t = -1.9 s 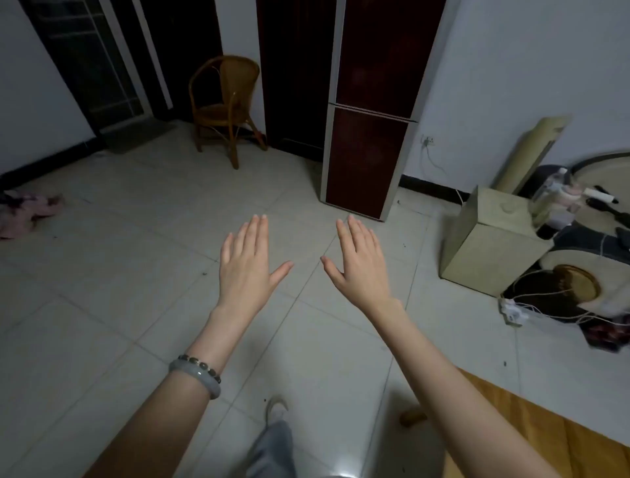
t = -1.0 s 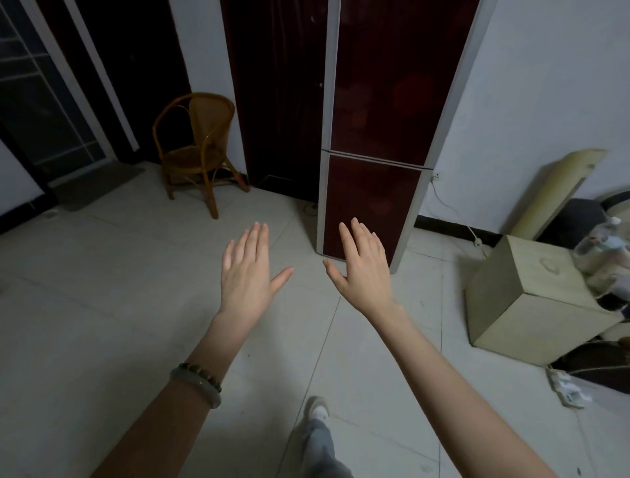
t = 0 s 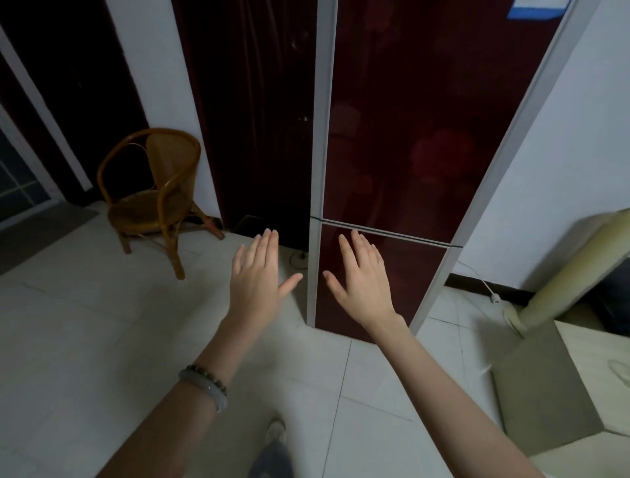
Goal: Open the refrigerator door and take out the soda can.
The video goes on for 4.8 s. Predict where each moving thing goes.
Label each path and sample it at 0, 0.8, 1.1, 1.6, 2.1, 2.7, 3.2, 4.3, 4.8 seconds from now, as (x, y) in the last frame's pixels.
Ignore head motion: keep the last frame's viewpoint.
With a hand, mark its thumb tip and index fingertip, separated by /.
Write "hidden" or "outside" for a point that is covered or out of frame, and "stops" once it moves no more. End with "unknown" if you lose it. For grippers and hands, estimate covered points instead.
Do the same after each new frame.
dark red upper refrigerator door: (421, 110) (421, 110) (421, 110) (421, 110) (429, 90) (421, 97) (415, 122) (522, 172) (615, 188)
left hand: (300, 274)/(271, 234) (292, 174)/(277, 145) (305, 155)/(288, 129) (326, 116)/(310, 105) (331, 115)/(318, 111) (316, 137)/(311, 128) (325, 180)/(327, 157) (436, 272)/(459, 236) (562, 313)/(585, 274)
right hand: (328, 273)/(346, 240) (315, 179)/(332, 163) (329, 165)/(344, 149) (351, 150)/(358, 120) (353, 146)/(361, 113) (343, 170)/(357, 138) (335, 198)/(359, 167) (501, 294)/(554, 279) outside

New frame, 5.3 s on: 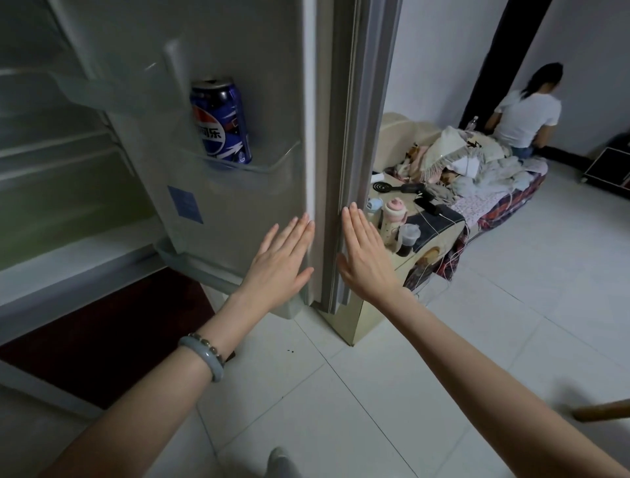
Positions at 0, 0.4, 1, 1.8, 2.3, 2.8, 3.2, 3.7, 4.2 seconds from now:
dark red upper refrigerator door: (246, 143) (248, 121) (250, 107) (245, 111) (247, 90) stops
blue Pepsi can: (220, 123) (220, 123) (220, 123) (220, 123) (220, 123) (220, 123) (220, 123) (274, 99) (275, 99)
left hand: (312, 265)/(310, 219) (335, 226)/(335, 186) (337, 196)/(341, 164) (340, 195)/(341, 161) (318, 182)/(308, 144) (266, 118)/(244, 73) (268, 95)/(241, 64) (289, 100)/(262, 83) (289, 97)/(259, 82)
right hand: (344, 252)/(347, 209) (357, 216)/(364, 177) (358, 193)/(358, 157) (359, 194)/(359, 159) (350, 184)/(354, 168) (316, 130)/(316, 88) (298, 99)/(303, 53) (297, 119)/(285, 93) (296, 119)/(283, 90)

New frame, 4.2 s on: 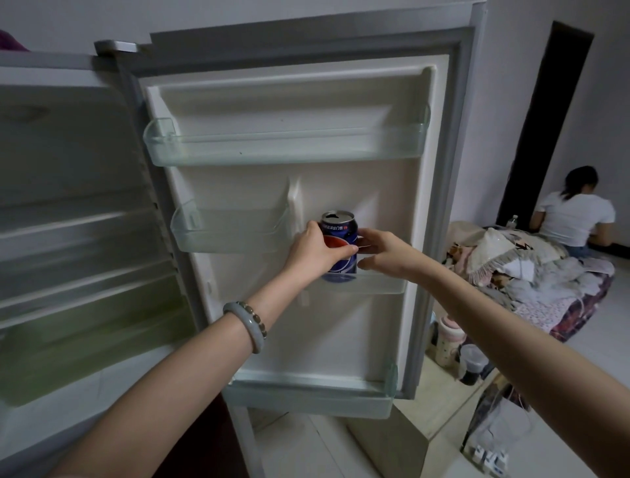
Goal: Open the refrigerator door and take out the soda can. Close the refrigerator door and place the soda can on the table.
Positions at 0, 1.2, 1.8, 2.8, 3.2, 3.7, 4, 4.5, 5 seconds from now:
blue Pepsi can: (339, 246) (348, 230) (361, 245) (356, 387) outside outside outside (504, 413) (501, 380)
left hand: (355, 246)/(323, 229) (367, 230)/(330, 212) (388, 242)/(332, 221) (403, 379)/(312, 362) (395, 476)/(293, 457) outside outside (521, 398)/(483, 400) (522, 367)/(476, 369)
right hand: (362, 269)/(347, 237) (381, 248)/(355, 218) (403, 264)/(368, 229) (387, 362)/(340, 350) (394, 438)/(334, 420) outside (466, 448)/(415, 449) (507, 375)/(474, 371) (479, 301)/(451, 273)

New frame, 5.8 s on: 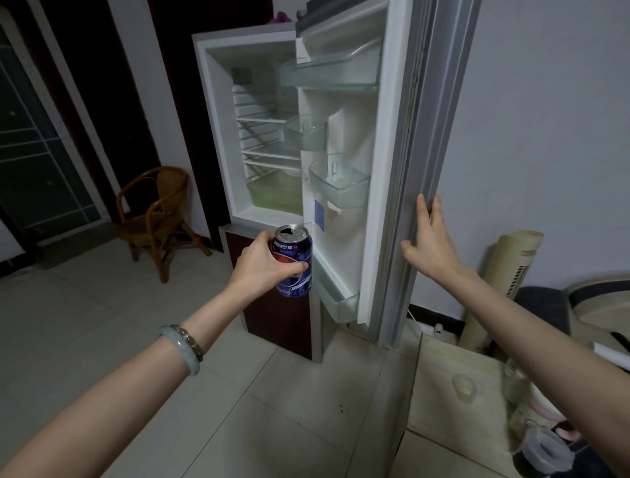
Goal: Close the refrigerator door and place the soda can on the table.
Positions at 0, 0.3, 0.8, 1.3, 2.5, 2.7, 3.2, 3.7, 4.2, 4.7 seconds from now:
dark red upper refrigerator door: (359, 166) (354, 166) (285, 175) (235, 156) (182, 127) (183, 126) (187, 122) (191, 117) (199, 116) (194, 126)
blue Pepsi can: (291, 261) (279, 262) (220, 268) (116, 251) (101, 185) (110, 183) (133, 161) (154, 158) (161, 161) (158, 166)
left hand: (307, 266)/(284, 240) (294, 266)/(269, 242) (234, 271)/(208, 247) (128, 253)/(104, 231) (108, 189)/(96, 175) (115, 185)/(106, 173) (135, 164)/(136, 155) (153, 161)/(156, 152) (161, 164)/(163, 155) (157, 170)/(161, 161)
right hand: (405, 240)/(424, 193) (383, 250)/(398, 202) (307, 263)/(284, 221) (211, 235)/(184, 206) (148, 175)/(148, 162) (153, 168)/(156, 157) (178, 163)/(177, 148) (196, 160)/(190, 143) (205, 160)/(202, 144) (177, 179)/(180, 171)

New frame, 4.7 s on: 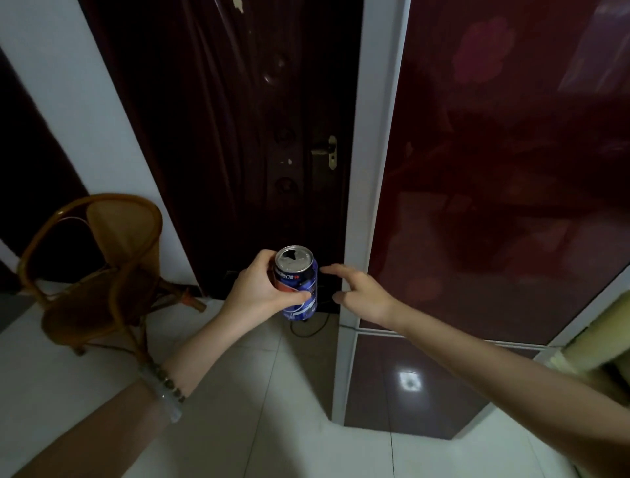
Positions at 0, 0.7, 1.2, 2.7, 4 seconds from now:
blue Pepsi can: (296, 283) (304, 327) (295, 408) hidden hidden
left hand: (311, 298)/(289, 262) (321, 344)/(293, 305) (309, 434)/(285, 379) unknown
right hand: (337, 296)/(321, 267) (344, 353)/(321, 341) (341, 445)/(314, 424) unknown

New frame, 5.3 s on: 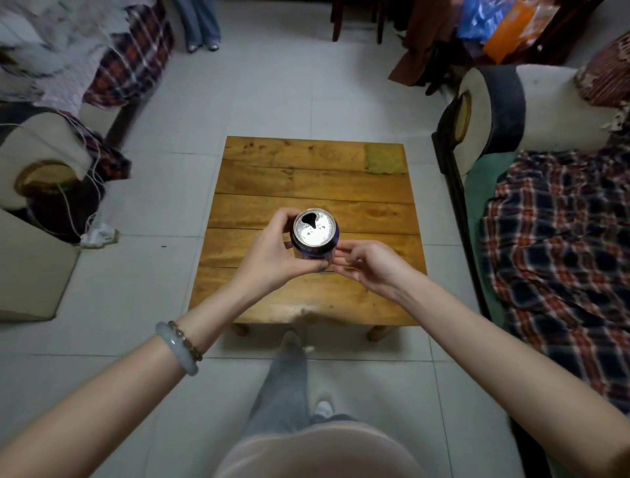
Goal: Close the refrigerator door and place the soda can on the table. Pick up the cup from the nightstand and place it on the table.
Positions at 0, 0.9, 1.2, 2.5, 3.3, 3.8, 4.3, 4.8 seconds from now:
blue Pepsi can: (315, 237) (305, 177) (307, 193) (314, 220) (314, 220) (314, 220) (314, 220) hidden
left hand: (329, 265)/(308, 218) (313, 190)/(303, 159) (313, 206)/(304, 179) (317, 228)/(303, 205) (278, 242)/(241, 206) (202, 342)/(132, 334) outside outside
right hand: (348, 267)/(328, 248) (325, 198)/(315, 188) (326, 213)/(316, 204) (329, 223)/(327, 218) (303, 217)/(286, 183) (213, 311)/(165, 284) outside outside

